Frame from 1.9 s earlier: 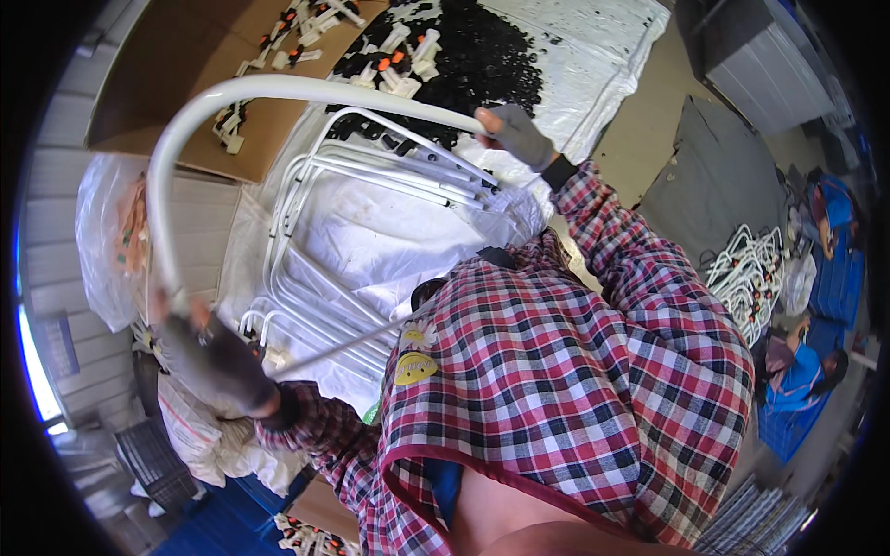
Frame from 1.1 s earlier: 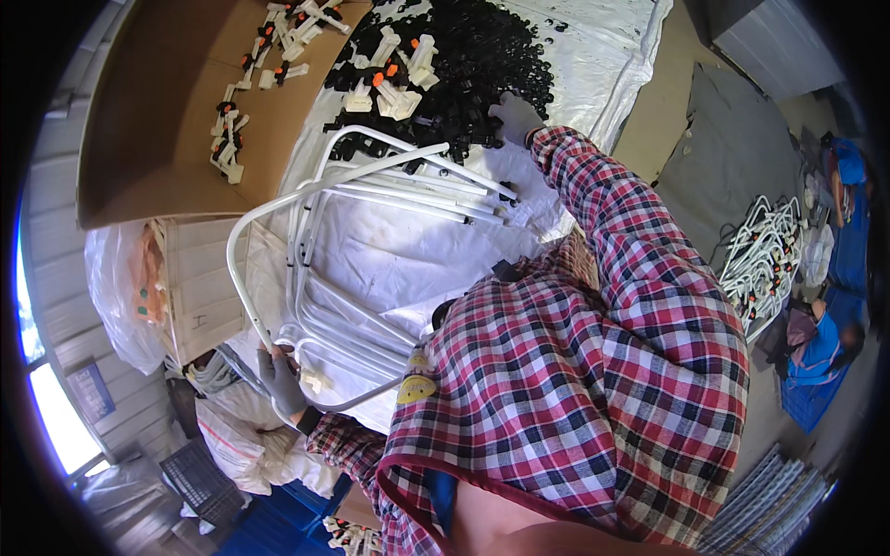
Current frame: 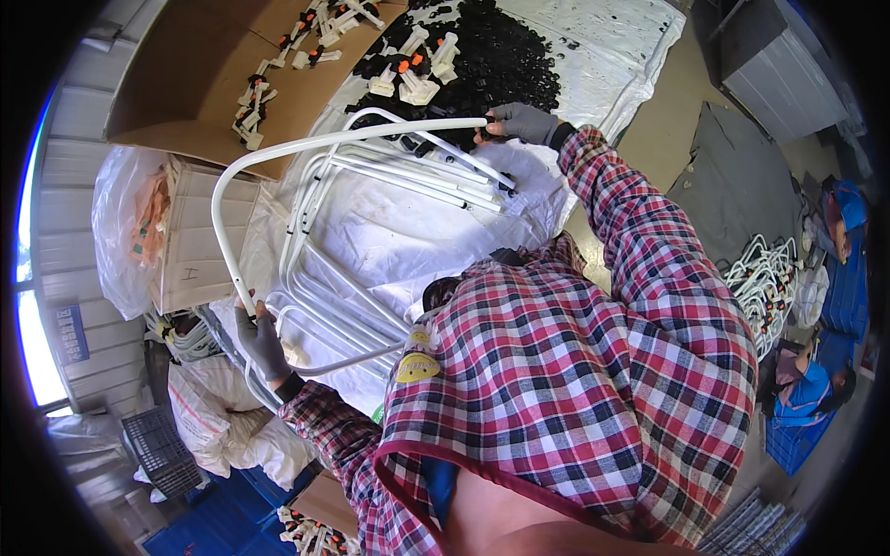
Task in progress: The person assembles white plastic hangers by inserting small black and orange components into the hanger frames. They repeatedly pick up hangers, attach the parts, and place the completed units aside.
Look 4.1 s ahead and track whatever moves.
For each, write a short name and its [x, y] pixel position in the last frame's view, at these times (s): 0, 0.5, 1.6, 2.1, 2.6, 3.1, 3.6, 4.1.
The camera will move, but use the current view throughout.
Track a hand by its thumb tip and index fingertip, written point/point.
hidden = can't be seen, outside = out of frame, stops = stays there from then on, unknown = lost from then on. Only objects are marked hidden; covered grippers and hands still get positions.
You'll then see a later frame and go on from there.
white U-shaped tube frame: [249, 306] [307, 161] [247, 310] [243, 275] [277, 209] [292, 172] [243, 267] [238, 271]
white and black clamp with orange lever: [392, 72] hidden [522, 103] [464, 107] [352, 27] [299, 174] [241, 292] [235, 294]
small black plastic sleeve: [488, 122] hidden hidden hidden [274, 226] hidden hidden hidden
small black plastic sleeve: hidden hidden hidden hidden hidden hidden [502, 94] [494, 125]
left hand: [260, 304]/[254, 292] [316, 178]/[293, 155] [255, 317]/[256, 312] [252, 280]/[244, 270] [286, 216]/[251, 188] [322, 177]/[314, 167] [256, 286]/[243, 277] [251, 287]/[235, 275]
right hand: [483, 128]/[479, 135] [334, 133]/[331, 120] [530, 62]/[517, 69] [454, 85]/[458, 100] [330, 57]/[336, 55] [308, 146]/[252, 127] [498, 101]/[497, 88] [492, 118]/[479, 117]

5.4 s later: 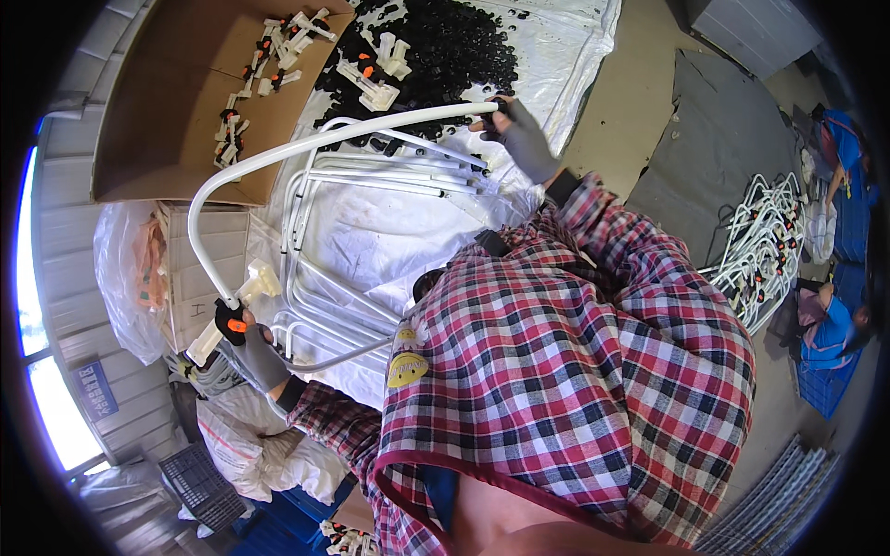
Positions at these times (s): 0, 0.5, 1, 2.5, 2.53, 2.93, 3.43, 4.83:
white U-shaped tube frame: [228, 297] [232, 299] [291, 182] [329, 130] [328, 132] [311, 161] [308, 174] [188, 297]
white and black clamp with orange lever: [232, 322] [231, 320] [276, 190] [311, 160] [310, 159] [299, 155] [297, 155] [200, 267]
small black plastic sleeve: [498, 107] [484, 136] hidden [331, 144] [331, 143] [323, 140] [323, 140] hidden
left hand: [246, 313]/[235, 304] [242, 310]/[246, 310] [301, 211]/[297, 177] [324, 196]/[319, 142] [323, 196]/[318, 141] [296, 185]/[313, 136] [302, 185]/[311, 139] [273, 366]/[239, 403]
right hand: [494, 116]/[487, 104] [490, 143]/[479, 149] [314, 153]/[305, 137] [491, 118]/[489, 105] [491, 119]/[490, 106] [400, 117]/[393, 103] [340, 138]/[316, 125] [393, 199]/[392, 201]

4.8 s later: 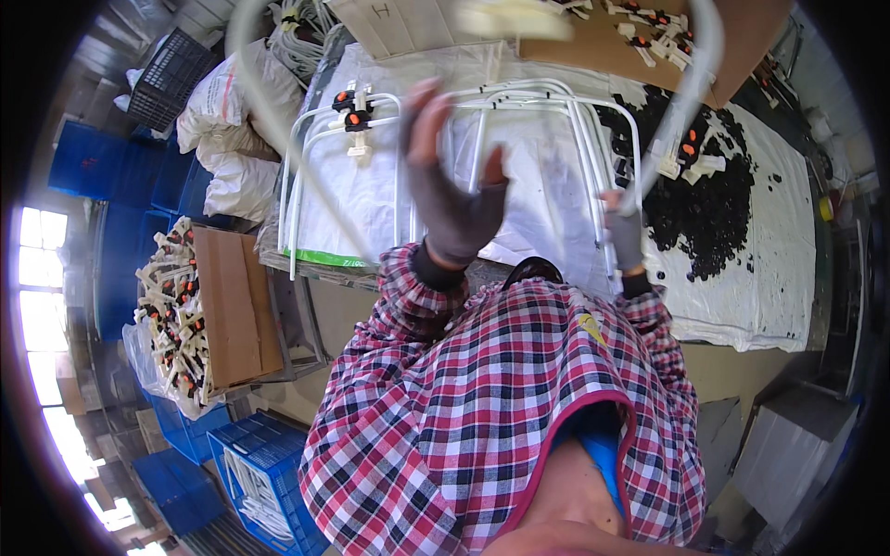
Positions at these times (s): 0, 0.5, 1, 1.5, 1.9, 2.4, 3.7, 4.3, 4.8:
white U-shaped tube frame: [480, 7] [342, 151] [377, 148] [377, 148] [377, 148] hidden hidden hidden hidden
white U-shaped tube frame: [542, 96] [542, 96] [584, 94] outside hidden [563, 54] [453, 74] [406, 79] [450, 71]
white and black clamp with orange lever: [508, 17] [322, 148] [470, 140] stops
small black plastic sleeve: hidden hidden hidden hidden hidden hidden [681, 245] [689, 267] [694, 250]
left hand: [494, 149]/[433, 106] [389, 211]/[380, 206] [408, 211]/[389, 197] [426, 174]/[411, 158] [373, 54]/[286, 47] [552, 73]/[548, 65] [445, 84]/[435, 93] [437, 91]/[435, 96] [483, 92]/[482, 84]
right hand: [608, 211]/[601, 207] [607, 258]/[614, 252] [644, 234]/[643, 248] [684, 165]/[658, 180] [720, 181]/[677, 181] [711, 282]/[687, 296] [673, 247]/[685, 237] [687, 276]/[682, 266] [694, 254]/[684, 249]

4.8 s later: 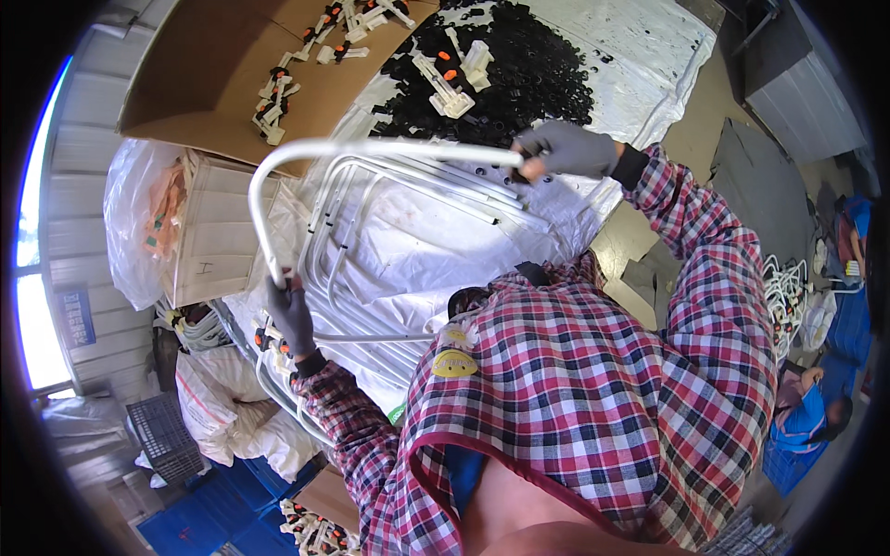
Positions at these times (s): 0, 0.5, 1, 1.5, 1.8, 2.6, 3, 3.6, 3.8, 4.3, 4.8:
white U-shaped tube frame: [275, 272] [340, 175] [314, 196] [280, 279] [273, 279] [321, 191] [358, 167] [273, 260] [269, 276] [274, 234] [272, 243]
white and black clamp with orange lever: [474, 64] [476, 59] [478, 55] [480, 50] [549, 105] [434, 20] [358, 157] [267, 281] [266, 298] [266, 254] [264, 264]
white and black clamp with orange lever: [446, 82] [446, 82] [454, 82] [461, 81] [470, 135] stops
small black plastic sleeve: [520, 165] [445, 45] hidden hidden hidden [314, 207] hidden hidden hidden hidden hidden
left hand: [295, 275]/[289, 270] [366, 199]/[332, 170] [315, 203]/[314, 186] [283, 284]/[286, 277] [277, 287]/[281, 280] [326, 203]/[302, 172] [373, 168]/[356, 158] [283, 276]/[274, 270] [281, 290]/[274, 286] [285, 251]/[267, 233] [281, 261]/[268, 245]
right hand: [520, 173]/[516, 170] [439, 69]/[440, 62] [428, 48]/[438, 21] [486, 48]/[484, 49] [558, 70]/[544, 75] [417, 47]/[417, 48] [385, 149]/[332, 121] [540, 132]/[537, 127] [536, 133]/[539, 126] [543, 140]/[539, 126] [541, 140]/[535, 127]

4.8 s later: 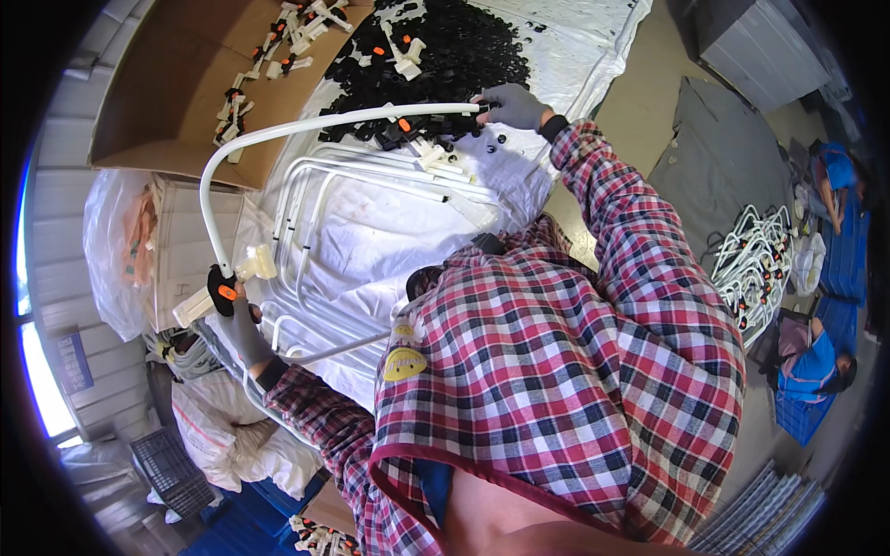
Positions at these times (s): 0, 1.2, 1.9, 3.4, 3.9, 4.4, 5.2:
white U-shaped tube frame: [225, 270] [325, 123] [328, 119] [327, 115] [279, 59] [288, 383] [276, 369]
white and black clamp with orange lever: [222, 291] [299, 137] [304, 121] [306, 108] [266, 49] [278, 404] [260, 385]
small black plastic sleeve: hidden hidden [314, 152] [322, 130] hidden hidden hidden
small black plastic sleeve: [483, 107] [332, 111] [332, 109] [340, 92] hidden hidden hidden
left hand: [237, 285]/[225, 271] [310, 178]/[311, 115] [305, 149]/[321, 100] [315, 174]/[306, 138] [290, 323]/[242, 350] [347, 356]/[335, 362] [359, 325]/[335, 328]
right hand: [482, 122]/[474, 109] [339, 96]/[345, 82] [489, 149]/[493, 148] [402, 61]/[396, 32] [478, 117]/[480, 127] [442, 240]/[435, 231] [464, 188]/[461, 173]

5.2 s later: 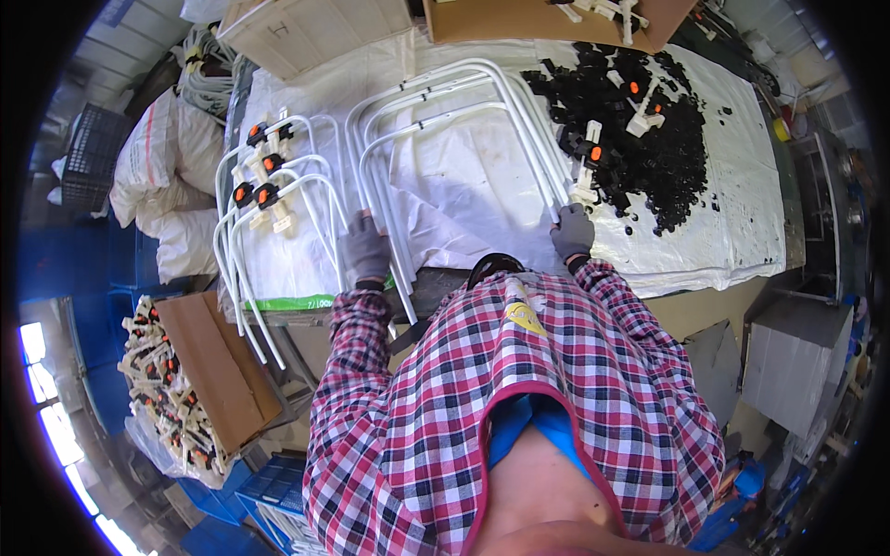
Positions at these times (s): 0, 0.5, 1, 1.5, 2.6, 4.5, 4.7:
white U-shaped tube frame: [428, 122] [399, 113] [344, 31] [436, 52] [299, 113] [350, 112] [335, 113]
left hand: [381, 229]/[361, 211] [351, 218]/[347, 225] [309, 200]/[310, 192] [484, 65]/[482, 56] [324, 117]/[320, 128] [331, 161]/[323, 155] [319, 159]/[311, 148]
right hand: [553, 226]/[561, 215] [543, 214]/[557, 193] [561, 169]/[551, 187] [642, 193]/[628, 202] [591, 197]/[600, 196] [665, 198]/[664, 199] [643, 224]/[657, 219]

